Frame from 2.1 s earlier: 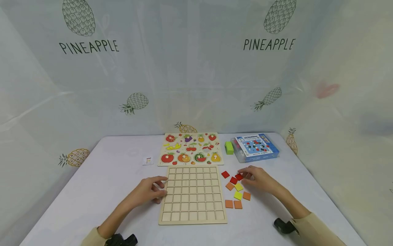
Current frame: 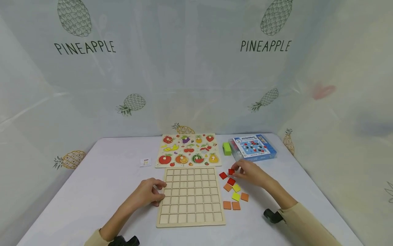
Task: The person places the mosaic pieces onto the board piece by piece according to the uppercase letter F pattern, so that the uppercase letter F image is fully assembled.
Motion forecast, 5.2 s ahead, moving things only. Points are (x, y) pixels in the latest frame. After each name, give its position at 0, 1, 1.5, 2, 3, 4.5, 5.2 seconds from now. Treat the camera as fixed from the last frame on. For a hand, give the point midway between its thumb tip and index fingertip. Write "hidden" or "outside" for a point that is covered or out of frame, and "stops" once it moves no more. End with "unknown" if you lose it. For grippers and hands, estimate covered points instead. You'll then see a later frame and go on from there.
red square tile: (232, 172) (205, 175) (199, 176) stops
right hand: (234, 176) (206, 178) (200, 179) (199, 179) (203, 178) (235, 182) (236, 181)

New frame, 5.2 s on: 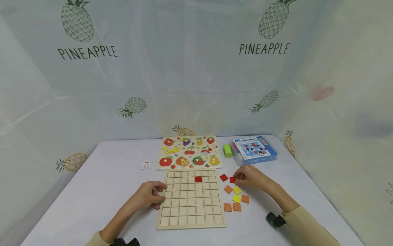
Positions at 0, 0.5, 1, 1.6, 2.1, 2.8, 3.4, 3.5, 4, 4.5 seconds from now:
red square tile: (233, 180) (232, 180) (230, 175) (216, 175) (204, 176) (194, 177) (191, 178) stops
right hand: (236, 183) (236, 183) (234, 179) (219, 178) (206, 180) (195, 180) (193, 182) (193, 182) (192, 182) (204, 177)

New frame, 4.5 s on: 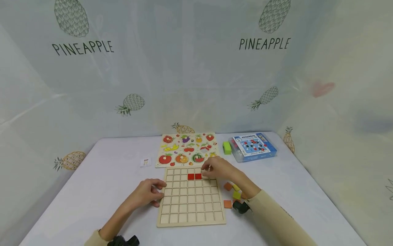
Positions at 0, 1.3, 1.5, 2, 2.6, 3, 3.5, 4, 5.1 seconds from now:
red square tile: hidden (226, 176) (227, 176) (227, 176) (226, 175) (224, 174) (216, 172) (199, 174) (183, 177)
right hand: (203, 175) (228, 179) (230, 180) (230, 179) (230, 179) (227, 177) (219, 174) (201, 177) (185, 179)

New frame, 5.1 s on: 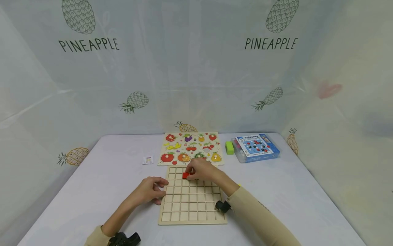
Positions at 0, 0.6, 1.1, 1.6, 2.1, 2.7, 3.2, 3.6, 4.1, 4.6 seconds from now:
orange square tile: (247, 196) (247, 196) (247, 196) (247, 196) (247, 196) (247, 196) (247, 196) (247, 196) (248, 192) (241, 186)
right hand: (187, 178) (187, 179) (194, 176) (221, 181) (244, 191) (250, 200) (251, 201) (252, 200) (253, 196) (245, 191)

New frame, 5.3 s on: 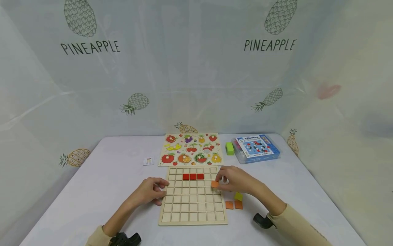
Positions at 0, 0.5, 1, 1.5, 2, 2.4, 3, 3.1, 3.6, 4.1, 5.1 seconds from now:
orange square tile: (215, 184) (198, 184) (187, 183) stops
right hand: (217, 188) (200, 187) (188, 185) (187, 187) (188, 186) (194, 185) (225, 188) (228, 190) (231, 192) (232, 191) (231, 188)

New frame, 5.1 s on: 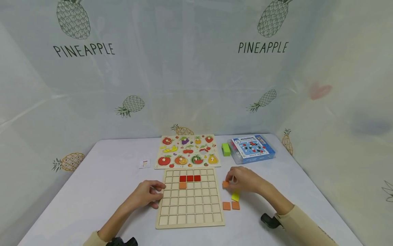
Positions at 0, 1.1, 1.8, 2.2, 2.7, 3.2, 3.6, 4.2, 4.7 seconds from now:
orange square tile: (226, 184) (193, 190) (183, 192) stops
right hand: (228, 188) (194, 194) (184, 196) (183, 196) (183, 196) (189, 193) (207, 196) (234, 207) (237, 209)

